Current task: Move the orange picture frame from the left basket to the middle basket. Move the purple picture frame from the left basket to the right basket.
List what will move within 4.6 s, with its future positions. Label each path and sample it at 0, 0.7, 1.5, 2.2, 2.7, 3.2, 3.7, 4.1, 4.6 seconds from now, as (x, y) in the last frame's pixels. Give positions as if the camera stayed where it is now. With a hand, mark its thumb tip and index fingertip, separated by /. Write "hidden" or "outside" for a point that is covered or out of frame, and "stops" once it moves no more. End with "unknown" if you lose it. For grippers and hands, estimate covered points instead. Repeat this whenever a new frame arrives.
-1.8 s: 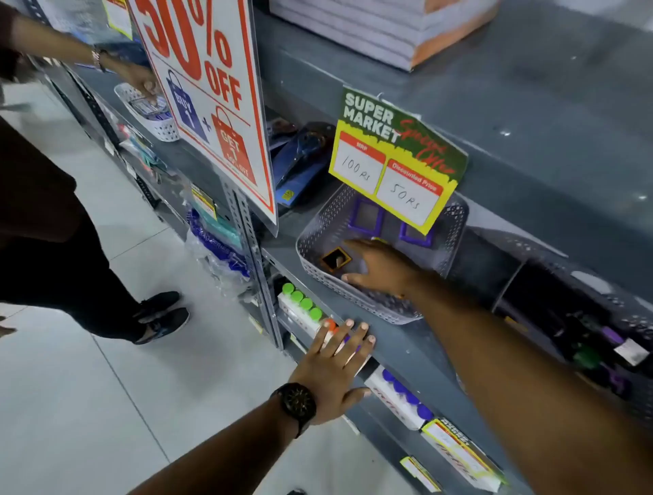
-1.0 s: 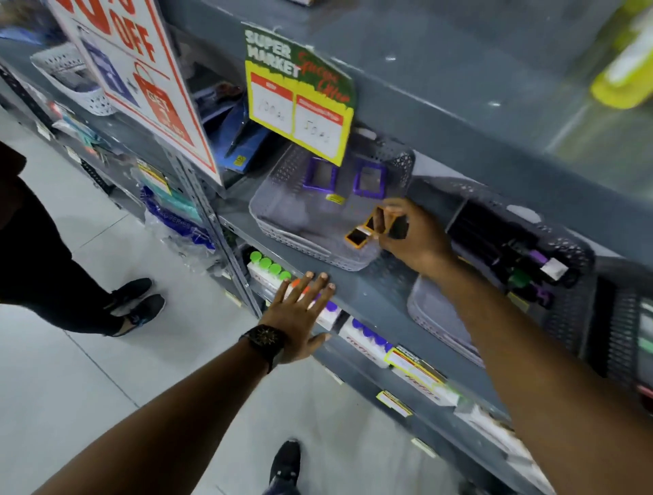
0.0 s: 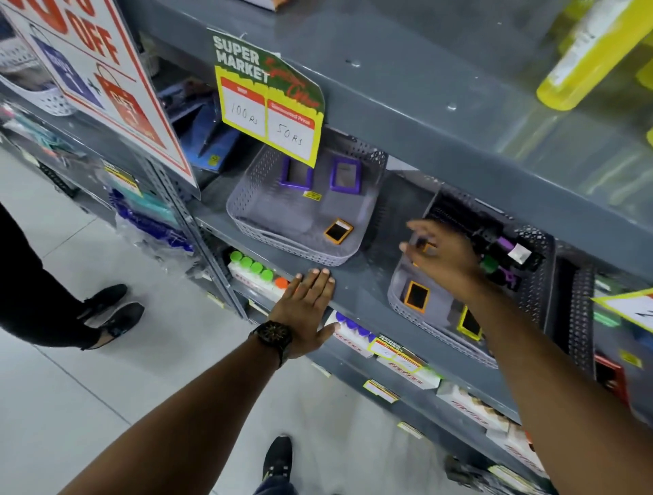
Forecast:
small orange picture frame: (339, 231) (333, 231) (414, 249) (426, 257) stops
purple picture frame: (346, 176) (346, 176) (346, 176) (346, 176) (346, 175) (342, 176) (338, 177) (411, 208) (647, 370)
left hand: (336, 321)/(329, 278) (333, 324)/(329, 278) (331, 326)/(329, 279) (333, 321)/(330, 276) (333, 325)/(329, 278) (334, 327)/(330, 278) (333, 329)/(331, 279) (381, 373)/(370, 316) (522, 468)/(513, 398)
right hand: (401, 246)/(407, 227) (336, 248)/(340, 225) (408, 262)/(414, 229) (411, 274)/(418, 244) (348, 198)/(347, 171) (340, 202)/(340, 172) (339, 193)/(347, 173) (413, 248)/(422, 201) (637, 413)/outside

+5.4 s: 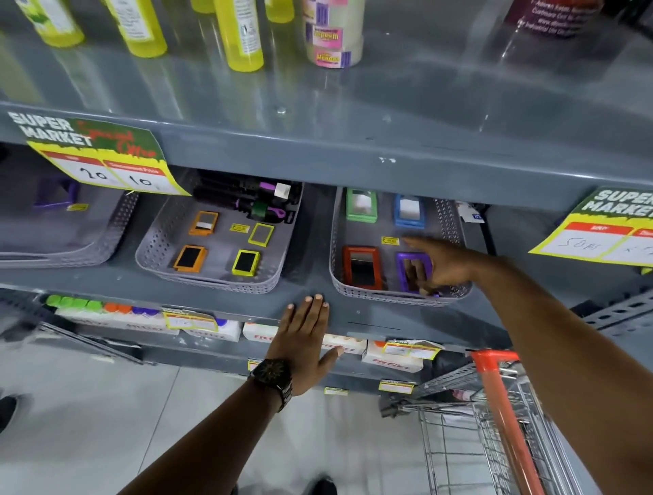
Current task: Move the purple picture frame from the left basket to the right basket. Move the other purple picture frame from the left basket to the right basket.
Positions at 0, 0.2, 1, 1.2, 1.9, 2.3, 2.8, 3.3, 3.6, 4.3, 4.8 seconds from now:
purple picture frame: (56, 193) (56, 193) (56, 193) (56, 193) (46, 187) (40, 194) (151, 206) (358, 238) (415, 262) (414, 273) (414, 273)
left hand: (339, 346)/(325, 302) (328, 351)/(312, 309) (118, 322)/(104, 294) (101, 309)/(87, 282) (100, 309)/(85, 278) (103, 305)/(86, 278) (191, 313)/(169, 281) (328, 348)/(316, 306) (358, 345)/(348, 303) (326, 336)/(318, 294) (123, 275)/(106, 242)
right hand: (424, 294)/(399, 238) (397, 270)/(389, 215) (89, 215)/(86, 169) (46, 216)/(38, 172) (44, 212)/(38, 176) (40, 214)/(32, 171) (149, 241)/(149, 185) (354, 273)/(352, 220) (418, 293)/(405, 238) (373, 261)/(375, 212) (165, 232)/(184, 196)

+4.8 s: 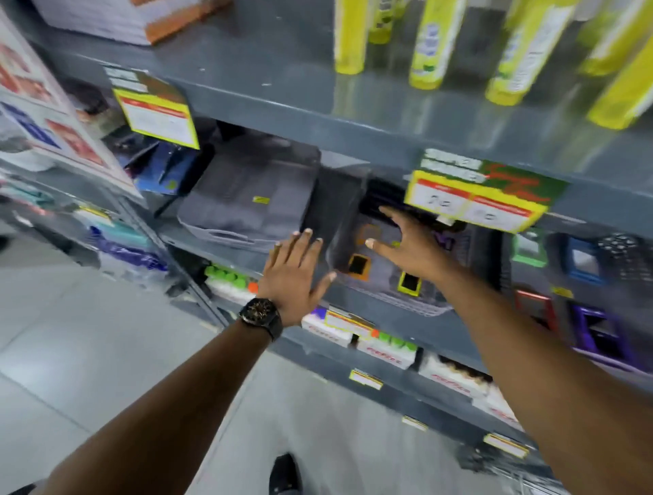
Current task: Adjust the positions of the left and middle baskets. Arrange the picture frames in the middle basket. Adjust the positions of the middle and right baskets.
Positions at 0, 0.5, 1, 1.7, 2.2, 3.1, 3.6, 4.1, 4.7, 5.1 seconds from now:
gray perforated plastic basket: (252, 192) (254, 199) (262, 203) (252, 207) stops
left hand: (330, 274)/(317, 241) (199, 223)/(183, 205) (190, 219)/(181, 202) (319, 228)/(313, 188) (331, 244)/(336, 247) (345, 248)/(339, 216) (334, 255)/(326, 223) (334, 259)/(324, 225) (426, 270)/(422, 236) (533, 316)/(522, 284)
right hand: (367, 242)/(379, 210) (287, 225)/(297, 202) (295, 233)/(309, 200) (415, 247)/(423, 227) (462, 292)/(479, 263) (370, 243)/(375, 224) (363, 251)/(370, 215) (368, 248)/(371, 217) (468, 249)/(468, 233) (642, 318)/(642, 301)

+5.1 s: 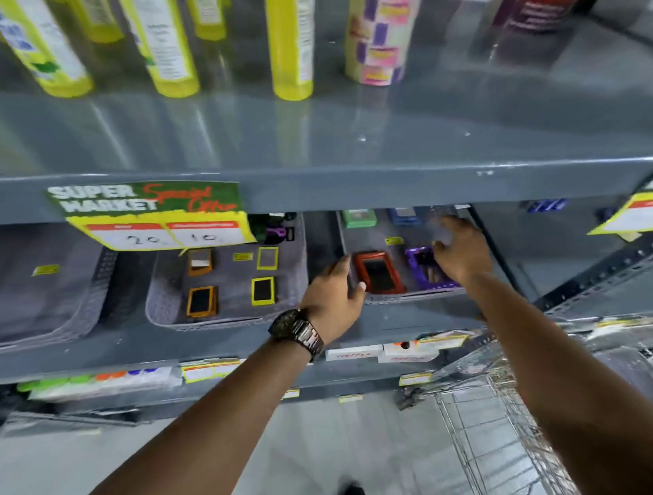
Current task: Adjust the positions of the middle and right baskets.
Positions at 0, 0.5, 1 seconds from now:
left hand: (361, 282)/(346, 255) (361, 275)/(343, 245) (354, 276)/(333, 239)
right hand: (439, 243)/(435, 228) (469, 255)/(464, 236) (468, 259)/(463, 236)

